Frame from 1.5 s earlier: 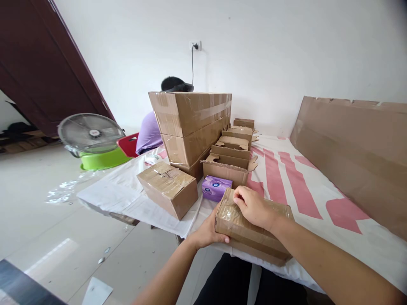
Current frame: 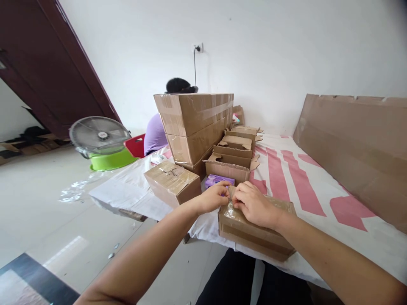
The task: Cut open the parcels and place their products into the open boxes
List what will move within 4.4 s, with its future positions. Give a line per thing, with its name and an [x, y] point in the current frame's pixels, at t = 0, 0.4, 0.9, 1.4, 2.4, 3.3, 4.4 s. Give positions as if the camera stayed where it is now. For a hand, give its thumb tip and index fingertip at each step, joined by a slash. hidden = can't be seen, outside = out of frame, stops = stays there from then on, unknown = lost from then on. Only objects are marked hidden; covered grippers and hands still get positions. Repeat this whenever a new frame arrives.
small taped cardboard parcel: [256, 227] [255, 226] [253, 225] [255, 226] [258, 224] [260, 222] [264, 220]
strip of clear packing tape: hidden hidden hidden hidden [249, 209] [265, 206] [350, 281]
left hand: [226, 202]/[228, 204] [224, 203]/[226, 203] [229, 199]/[228, 201] [229, 202]/[227, 204] [231, 205]/[230, 207] [230, 205]/[231, 208] [238, 209]/[234, 203]
right hand: [237, 202]/[236, 208] [243, 206]/[243, 213] [233, 201]/[228, 196] [236, 200]/[235, 207] [248, 212]/[247, 220] [259, 221]/[258, 232] [343, 277]/[344, 278]

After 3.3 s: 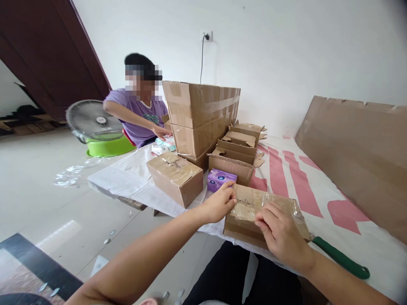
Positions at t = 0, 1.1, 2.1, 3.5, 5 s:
strip of clear packing tape: [270, 203] [342, 279] hidden hidden hidden
left hand: [233, 200]/[234, 203] [242, 204]/[239, 198] [248, 234]/[259, 228] [255, 227]/[256, 225] [252, 219]/[248, 180]
right hand: [263, 218]/[261, 228] [335, 275]/[335, 276] [338, 261]/[339, 266] [322, 287]/[316, 271] [277, 202]/[274, 206]

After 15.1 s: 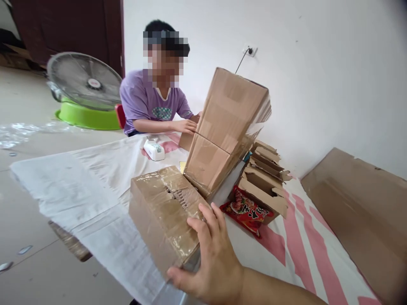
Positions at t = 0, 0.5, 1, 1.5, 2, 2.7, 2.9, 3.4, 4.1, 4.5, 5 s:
taped cardboard parcel with small black print: [170, 219] [241, 264] [268, 284] [268, 284] [268, 284] [268, 284] [268, 284] [272, 287] [265, 292] [264, 292] [281, 296]
green-handled utility knife: hidden hidden outside outside outside outside outside outside [294, 288] [279, 271] [328, 304]
right hand: [169, 283]/[189, 223] outside/[271, 271] outside outside outside outside outside outside [314, 299]/[281, 267] [306, 295]/[272, 265] outside/[324, 300]

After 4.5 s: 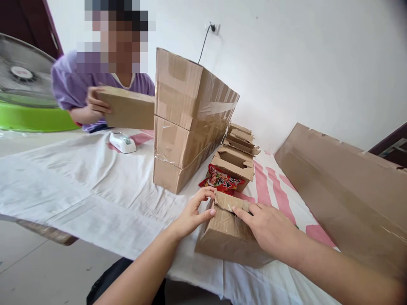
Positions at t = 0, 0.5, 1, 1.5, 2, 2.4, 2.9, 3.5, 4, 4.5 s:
taped cardboard parcel with small black print: [230, 230] [243, 231] stops
green-handled utility knife: [233, 210] [269, 224] [276, 228] [285, 231] [286, 229] [287, 233] [288, 232] [310, 232] [323, 293] [326, 291]
left hand: [216, 210]/[216, 201] [219, 213]/[219, 203] [220, 213]/[219, 203] [220, 214]/[219, 203] [221, 213]/[222, 204] [220, 213]/[222, 204] [221, 214]/[222, 205] [223, 216]/[222, 205] [223, 215]/[224, 204] [220, 208]/[225, 205]
right hand: [255, 222]/[234, 211] [300, 235]/[269, 224] [304, 237]/[278, 229] [311, 242]/[287, 232] [314, 244]/[289, 230] [309, 245]/[287, 232] [313, 245]/[288, 231] [330, 247]/[310, 232] [307, 266]/[298, 258] [288, 213]/[289, 222]

